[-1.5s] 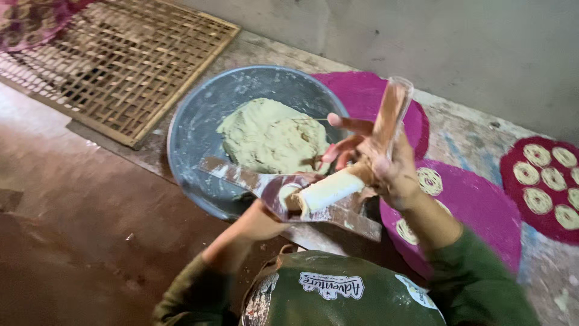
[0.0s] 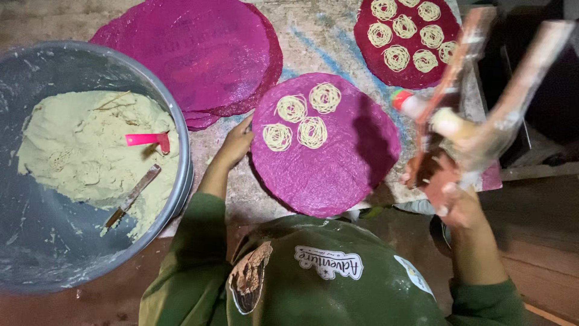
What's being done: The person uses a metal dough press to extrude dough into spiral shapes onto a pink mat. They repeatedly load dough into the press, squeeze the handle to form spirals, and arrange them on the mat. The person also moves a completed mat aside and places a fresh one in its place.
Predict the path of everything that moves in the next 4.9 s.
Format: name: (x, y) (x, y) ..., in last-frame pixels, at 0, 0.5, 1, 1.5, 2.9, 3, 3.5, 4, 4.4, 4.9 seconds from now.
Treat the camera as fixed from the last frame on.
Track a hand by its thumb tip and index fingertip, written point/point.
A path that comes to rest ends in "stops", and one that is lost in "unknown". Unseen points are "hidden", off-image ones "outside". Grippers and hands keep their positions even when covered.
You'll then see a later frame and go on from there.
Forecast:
two-handled dough press: (457, 127) (334, 167) (318, 163) (323, 156) (370, 178) (368, 177) (362, 173) (367, 164) stops
left hand: (254, 130)/(254, 108) (250, 122)/(273, 102) (237, 122)/(250, 117) (242, 112)/(252, 109) (290, 118)/(316, 118) (294, 112)/(310, 124) (289, 105)/(305, 121) (297, 100)/(317, 108) (323, 148)/(338, 156) (303, 115)/(333, 117)
right hand: (453, 185)/(425, 146) (375, 166)/(354, 193) (353, 170)/(359, 203) (353, 161)/(362, 196) (408, 186)/(396, 219) (401, 191)/(402, 218) (388, 189)/(389, 209) (392, 181)/(397, 201) (391, 182)/(393, 195) (402, 183)/(392, 209)

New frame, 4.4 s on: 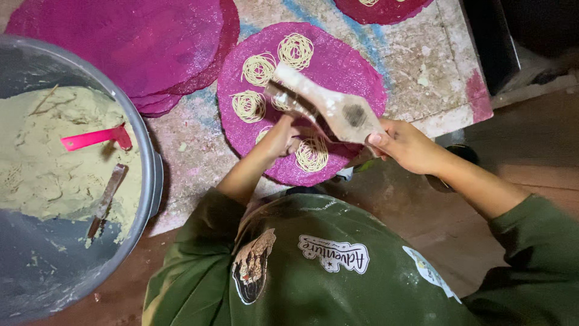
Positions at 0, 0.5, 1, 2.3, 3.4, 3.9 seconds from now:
two-handled dough press: (342, 120) (346, 122) (329, 101) (354, 60) (319, 48) (331, 38)
left hand: (294, 111)/(312, 117) (259, 80)/(294, 75) (237, 45)/(261, 62) (301, 92)/(301, 71) outside/(259, 15) outside
right hand: (368, 136)/(373, 149) (380, 135)/(374, 164) (356, 108)/(374, 137) (380, 80)/(377, 94) (347, 52)/(347, 61) (358, 45)/(363, 56)

